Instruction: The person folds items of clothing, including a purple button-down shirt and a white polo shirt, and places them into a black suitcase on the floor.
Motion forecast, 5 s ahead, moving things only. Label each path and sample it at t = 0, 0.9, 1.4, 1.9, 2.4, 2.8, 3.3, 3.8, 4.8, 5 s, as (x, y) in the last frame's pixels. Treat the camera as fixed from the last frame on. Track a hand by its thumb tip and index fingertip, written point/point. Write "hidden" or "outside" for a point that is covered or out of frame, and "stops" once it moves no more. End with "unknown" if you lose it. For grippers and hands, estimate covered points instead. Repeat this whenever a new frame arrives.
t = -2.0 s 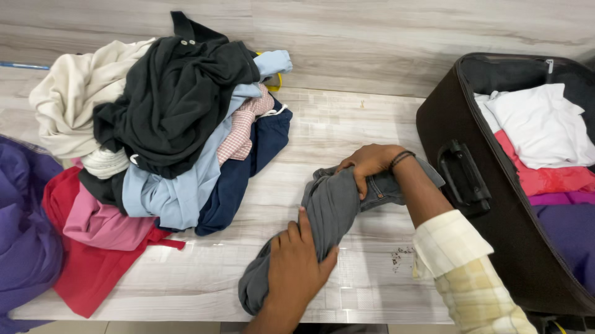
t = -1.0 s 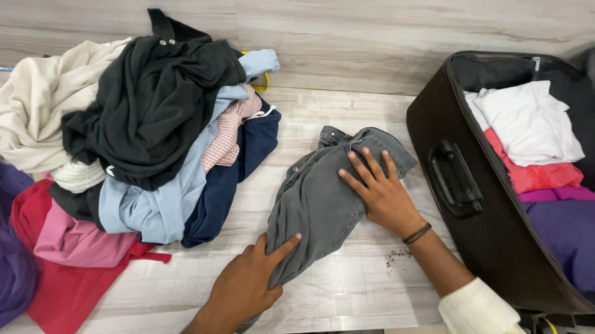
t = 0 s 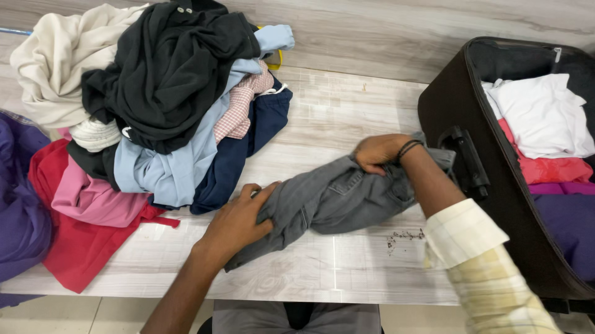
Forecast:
gray jeans: (330, 197) (349, 217) (235, 63) (167, 54) (160, 62) (174, 72) stops
dark purple button-down shirt: (567, 227) (567, 227) (567, 227) (567, 227) (567, 227) (567, 227) (573, 231) (585, 225) outside (367, 163)
left hand: (268, 222)/(275, 178) (284, 265)/(299, 216) (180, 167)/(191, 101) (186, 143)/(162, 91) (194, 135)/(168, 92) (303, 105)/(301, 80) (549, 203)/(555, 190) (542, 246)/(569, 217) (474, 76)/(520, 32) (303, 173)/(332, 142)
right hand: (382, 176)/(367, 170) (388, 218)/(398, 189) (308, 4)/outside (161, 4)/outside (179, 27)/(188, 6) (315, 83)/(316, 65) (556, 214)/(558, 176) (563, 221)/(569, 226) unknown

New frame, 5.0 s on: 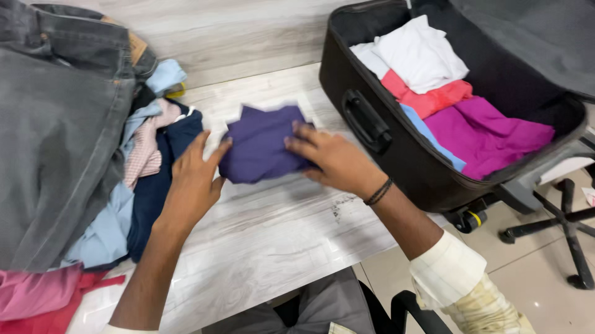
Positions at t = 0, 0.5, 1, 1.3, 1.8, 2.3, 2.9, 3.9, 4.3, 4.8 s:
dark purple button-down shirt: (265, 144) (260, 157) (304, 219) (281, 185) (270, 182) (292, 183) (288, 188) (292, 187) (292, 183) (289, 179)
left hand: (221, 174)/(233, 137) (272, 199)/(257, 158) (273, 219)/(286, 192) (227, 144)/(199, 122) (265, 221)/(260, 208) (237, 243)/(236, 225) (266, 194)/(279, 177) (215, 214)/(224, 196) (244, 239)/(257, 223) (302, 250)/(316, 231)
right hand: (310, 159)/(287, 129) (279, 170)/(293, 144) (321, 196)/(330, 200) (310, 176)/(314, 143) (300, 215)/(301, 200) (352, 183)/(368, 160) (282, 261)/(290, 234) (338, 151)/(341, 131) (325, 209)/(328, 183) (359, 205)/(354, 186)

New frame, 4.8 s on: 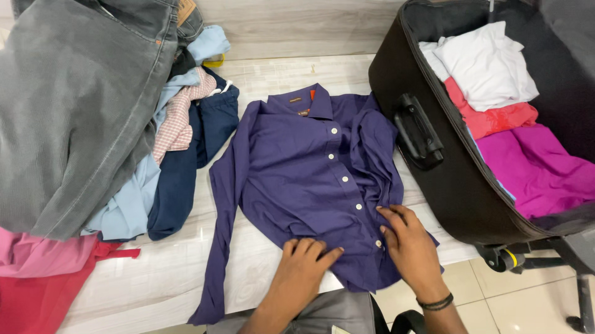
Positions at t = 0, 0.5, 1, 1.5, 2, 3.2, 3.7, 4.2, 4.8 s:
dark purple button-down shirt: (311, 186) (300, 223) (294, 201) (294, 187) (294, 189) (297, 184) (294, 182) (292, 180) (295, 161)
left hand: (317, 269)/(335, 250) (238, 328)/(252, 314) (270, 111)/(263, 101) (270, 118)/(249, 92) (260, 107)/(253, 110) (288, 114)/(300, 111) (268, 134)/(281, 93) (259, 96)/(252, 51) (274, 83)/(253, 25)
right hand: (386, 229)/(383, 208) (425, 266)/(416, 248) (310, 97)/(328, 92) (312, 115)/(316, 98) (299, 113)/(311, 85) (331, 91)/(323, 64) (339, 90)/(332, 75) (346, 89)/(334, 70) (334, 92)/(353, 21)

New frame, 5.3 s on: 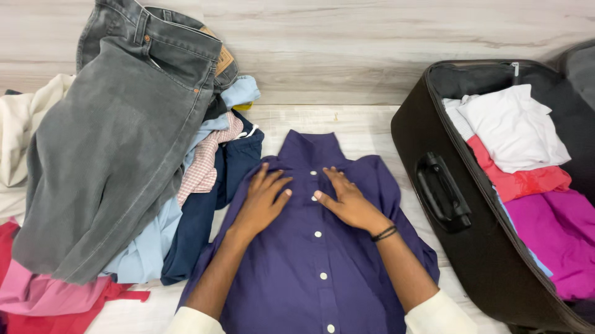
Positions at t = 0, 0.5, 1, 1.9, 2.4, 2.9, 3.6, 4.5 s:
left hand: (290, 190)/(291, 173) (298, 183)/(302, 176) (302, 184)/(301, 175) (303, 190)/(304, 187) (302, 181)/(299, 182) (304, 185)/(299, 187) (303, 184)/(299, 184) (282, 169)/(286, 175)
right hand: (317, 194)/(327, 164) (316, 184)/(316, 173) (315, 183)/(313, 178) (312, 190)/(316, 185) (308, 193)/(308, 187) (312, 185)/(314, 180) (313, 186)/(315, 183) (335, 174)/(337, 171)

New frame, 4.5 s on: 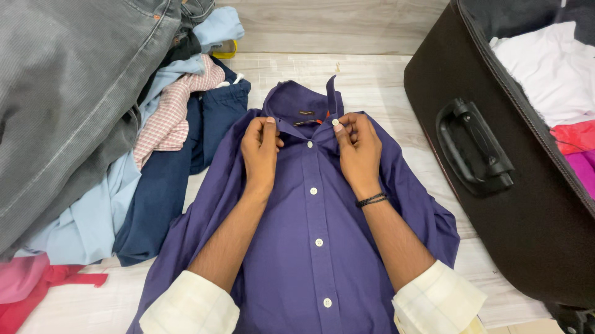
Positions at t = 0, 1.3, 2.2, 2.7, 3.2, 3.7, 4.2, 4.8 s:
left hand: (272, 119)/(278, 129) (303, 134)/(296, 144) (304, 138)/(298, 142) (308, 139)/(302, 142) (300, 134)/(295, 140) (310, 153)/(303, 152) (302, 148)/(298, 143) (298, 149)/(295, 146)
right hand: (338, 127)/(341, 124) (303, 164)/(314, 151) (307, 156)/(315, 146) (308, 154)/(317, 146) (303, 154)/(314, 143) (316, 161)/(319, 148) (311, 155)/(313, 147) (308, 151)/(312, 148)

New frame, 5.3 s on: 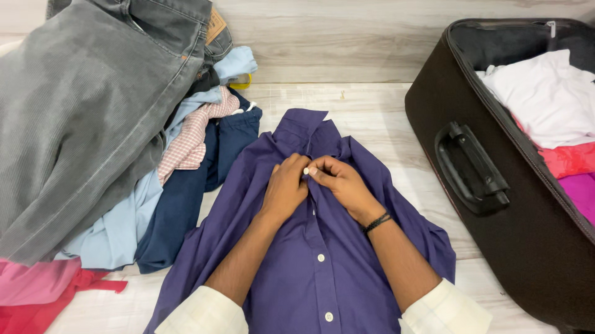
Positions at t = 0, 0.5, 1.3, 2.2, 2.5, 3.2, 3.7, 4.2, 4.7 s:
dark purple button-down shirt: (314, 234) (326, 243) (324, 224) stops
left hand: (305, 179)/(308, 168) (314, 223)/(311, 190) (310, 151)/(302, 146) (315, 169)/(306, 137) (314, 169)/(306, 142) (318, 165)/(316, 166) stops
right hand: (313, 172)/(309, 172) (338, 232)/(341, 194) (319, 168)/(323, 161) (330, 161)/(324, 156) (330, 163)/(327, 159) (332, 164)/(330, 157) (321, 172)/(326, 159) (324, 172)/(329, 162) (327, 170)/(328, 163)

